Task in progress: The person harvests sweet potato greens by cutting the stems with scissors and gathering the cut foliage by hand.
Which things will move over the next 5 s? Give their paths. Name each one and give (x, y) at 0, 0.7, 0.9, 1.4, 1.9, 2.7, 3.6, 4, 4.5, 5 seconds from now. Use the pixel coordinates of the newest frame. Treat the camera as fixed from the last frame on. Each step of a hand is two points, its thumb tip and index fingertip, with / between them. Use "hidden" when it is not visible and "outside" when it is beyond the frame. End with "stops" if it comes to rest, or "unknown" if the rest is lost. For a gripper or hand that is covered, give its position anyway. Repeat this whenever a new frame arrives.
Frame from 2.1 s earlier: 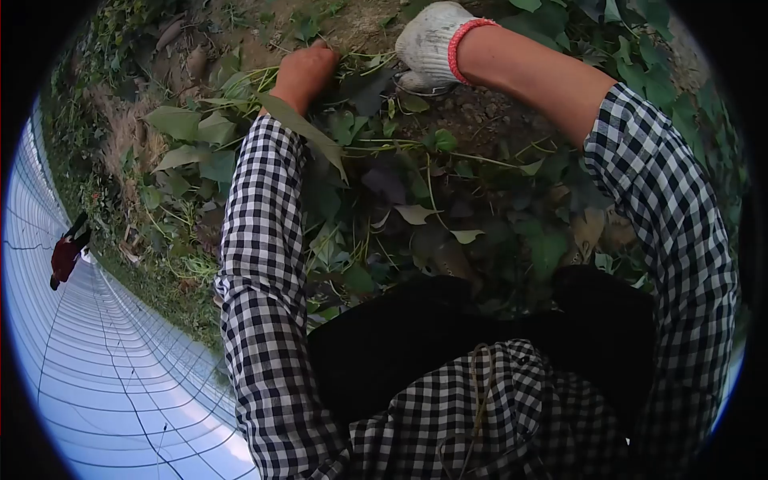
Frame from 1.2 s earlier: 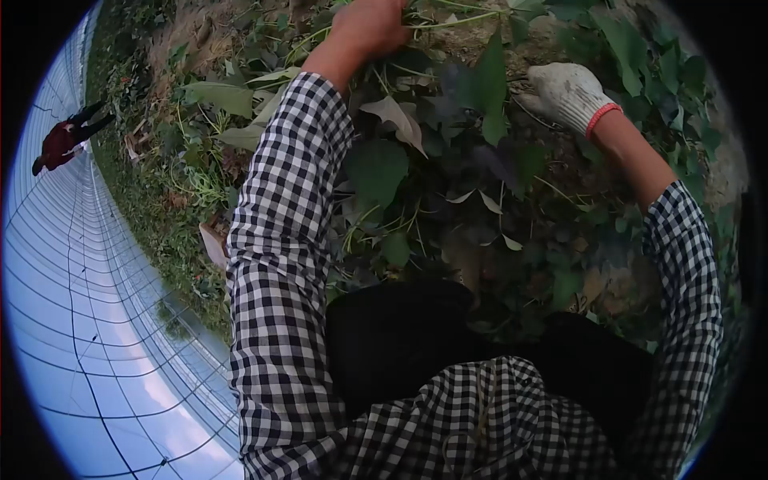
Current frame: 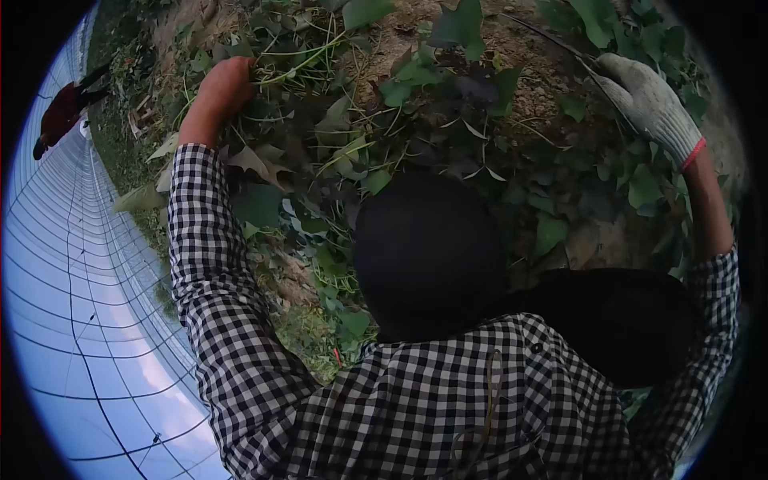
metal scissors: (578, 58) (585, 71) (672, 73) (687, 210) (669, 214) (642, 147) (638, 146) (644, 159) (625, 139) (610, 134)
bunch of sweet potato greens: (270, 102) (277, 133) (274, 84) hidden outside outside stops
bunch of sweet potato greens: hidden hidden hidden hidden (580, 50) (572, 52) (585, 43) (590, 47) (596, 52) (575, 46)
left hand: (253, 85)/(256, 70) (275, 145)/(284, 137) (233, 99)/(237, 77) outside (512, 6)/(520, 7) (590, 97)/(584, 90) (601, 63)/(595, 63) (602, 70)/(607, 66) (611, 77)/(614, 75) (588, 79)/(581, 69)
right hand: (606, 78)/(605, 61) (603, 85)/(605, 76) (673, 85)/(658, 80) (684, 232)/(670, 218) (666, 239)/(659, 230) (654, 153)/(616, 158) (654, 157)/(612, 162) (657, 152)/(624, 162) (644, 131)/(601, 129) (627, 131)/(596, 127)

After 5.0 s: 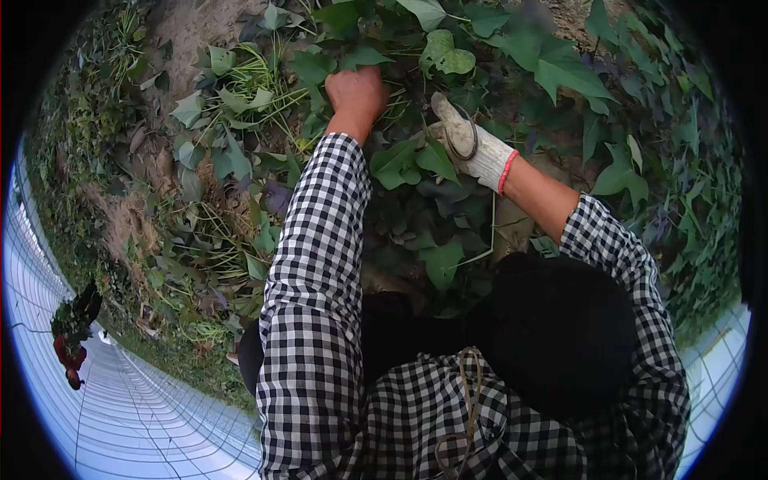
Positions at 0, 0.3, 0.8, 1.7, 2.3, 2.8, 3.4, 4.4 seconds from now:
metal scissors: (433, 110) (433, 109) (434, 100) (410, 92) (293, 93) (289, 81) (283, 89) (394, 17)
bunch of sweet potato greens: (354, 60) (342, 62) (357, 55) (285, 32) (168, 111) (176, 116) (184, 115) (139, 98)
left hand: (378, 83)/(368, 79) (359, 79)/(349, 73) (390, 82)/(386, 75) (240, 48)/(230, 44) (122, 145)/(119, 137) (135, 149)/(134, 138) (144, 140)/(144, 132) (179, 101)/(172, 95)
right hand: (435, 98)/(424, 112) (440, 95)/(420, 116) (439, 85)/(413, 117) (419, 84)/(417, 130) (306, 94)/(331, 133) (303, 80)/(310, 125) (292, 92)/(319, 127) (402, 36)/(388, 63)

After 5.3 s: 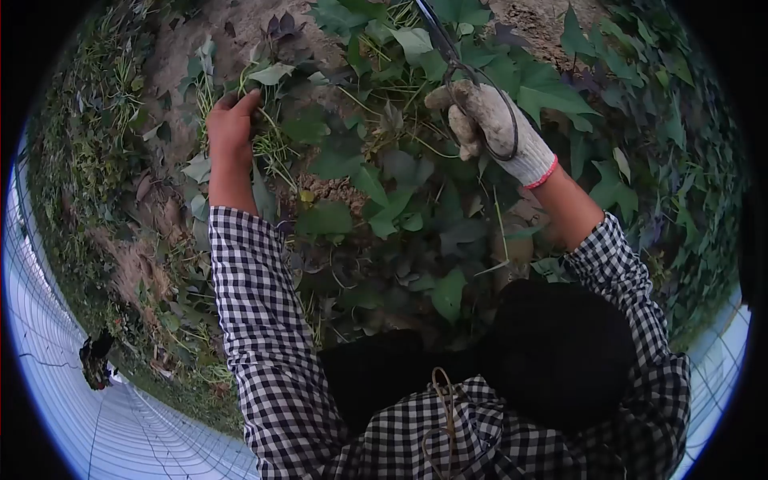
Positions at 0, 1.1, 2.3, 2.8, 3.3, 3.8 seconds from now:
metal scissors: (451, 58) (485, 104) (450, 130) (457, 138) stops
bunch of sweet potato greens: (390, 54) (390, 54) (378, 63) (414, 65) (380, 63) (90, 136)
left hand: (256, 93)/(254, 93) (429, 115)/(430, 78) (389, 96)/(388, 87) (396, 97)/(396, 86) (358, 91)/(349, 84) (88, 172)/(80, 170)
right hand: (460, 85)/(433, 104) (517, 110)/(465, 140) (460, 121)/(432, 167) (456, 117)/(428, 158) (453, 126)/(440, 150) (453, 121)/(434, 156)

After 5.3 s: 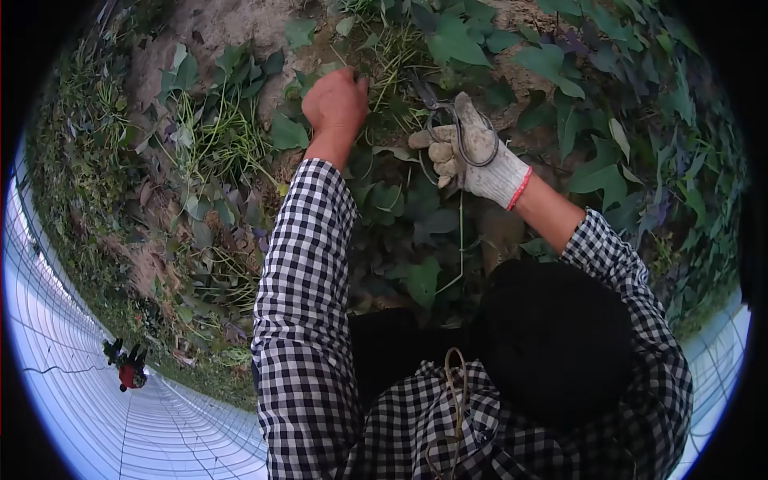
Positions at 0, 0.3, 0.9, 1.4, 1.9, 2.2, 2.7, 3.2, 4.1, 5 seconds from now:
metal scissors: (433, 104) (432, 100) (428, 91) (438, 106) (387, 132) (261, 407) (209, 437) (405, 179) (526, 142) (520, 158)
bunch of sweet potato greens: (372, 54) (379, 28) (374, 24) (285, 45) (160, 100) (186, 44) (234, 15) (183, 30) (387, 17) (372, 81)
left hand: (360, 80)/(354, 78) (376, 48)/(383, 40) (380, 54)/(383, 53) (248, 42)/(240, 44) (92, 163)/(100, 142) (125, 103)/(138, 87) (143, 59)/(158, 41) (109, 104)/(121, 82) (380, 32)/(389, 17) (396, 141)/(392, 100)
right hand: (470, 92)/(416, 145) (460, 84)/(412, 141) (438, 82)/(408, 126) (448, 102)/(423, 144) (398, 167)/(406, 181) (352, 407)/(361, 353) (355, 431)/(347, 395) (465, 246)/(486, 168) (554, 181)/(576, 139) (541, 185)/(550, 168)

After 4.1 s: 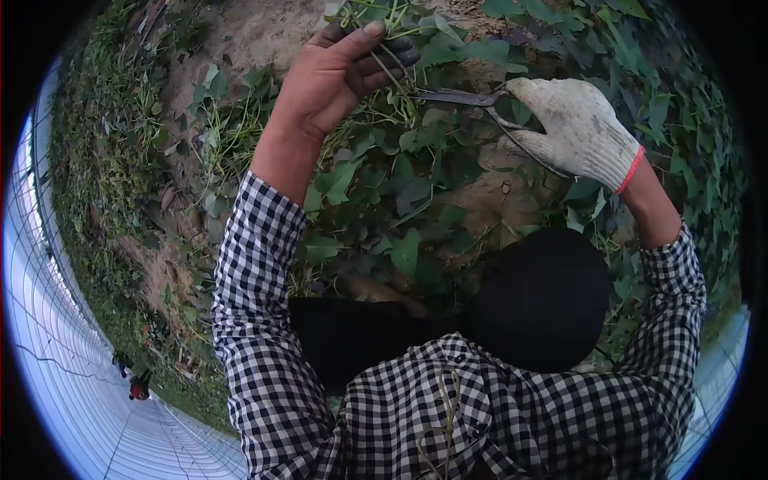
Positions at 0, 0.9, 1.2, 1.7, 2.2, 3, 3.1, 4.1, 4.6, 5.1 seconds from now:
metal scissors: (485, 101) (501, 141) (512, 135) (638, 116) (604, 112) (586, 122) (589, 119) (575, 126) (566, 115) (588, 152)
bunch of sweet potato greens: (384, 36) (386, 90) (392, 92) (439, 67) (432, 37) stops
bunch of sweet potato greens: hidden hidden hidden (568, 73) (579, 59) (569, 61) (575, 65) (557, 80) (548, 74) (538, 81)
left hand: (369, 29)/(376, 23) (393, 129)/(389, 98) (406, 131)/(407, 129) (441, 98)/(445, 82) (542, 97)/(547, 95) (527, 83)/(544, 67) (532, 83)/(545, 69) (509, 99)/(509, 84) (515, 78)/(515, 71) (494, 92)/(487, 78)
right hand: (513, 126)/(526, 93) (522, 160)/(530, 149) (530, 154)/(534, 146) (645, 123)/(622, 139) (616, 126)/(599, 128) (601, 128)/(574, 141) (602, 126)/(577, 144) (589, 132)/(560, 143) (578, 117)/(551, 121) (606, 165)/(575, 168)

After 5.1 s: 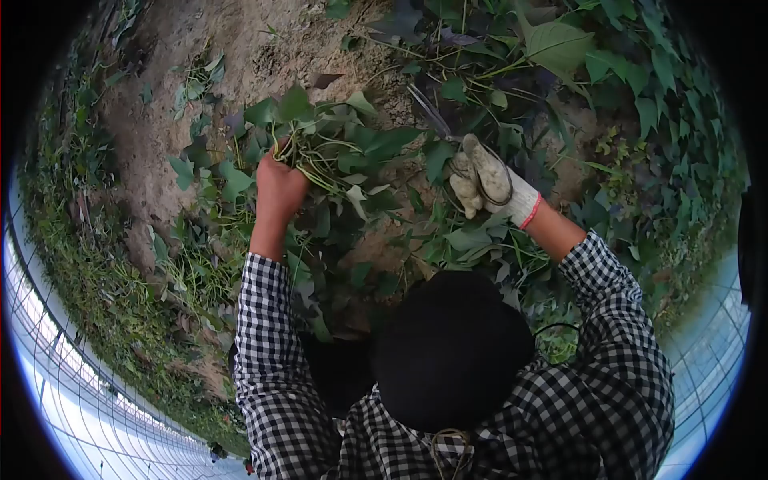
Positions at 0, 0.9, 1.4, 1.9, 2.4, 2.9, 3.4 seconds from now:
metal scissors: (449, 136) (463, 128) (451, 95) (456, 113) (449, 119) (471, 113) (520, 136)
bunch of sweet potato greens: (318, 144) (360, 100) (359, 75) (337, 54) (116, 82) outside (309, 0)
left hand: (315, 157)/(307, 144) (360, 133)/(370, 86) (366, 96)/(361, 58) (335, 102)/(332, 77) (101, 112)/(99, 93) outside outside
right hand: (476, 138)/(444, 162) (476, 124)/(453, 160) (459, 85)/(439, 108) (468, 126)/(466, 113) (457, 129)/(463, 119) (468, 123)/(464, 119) (524, 149)/(525, 140)

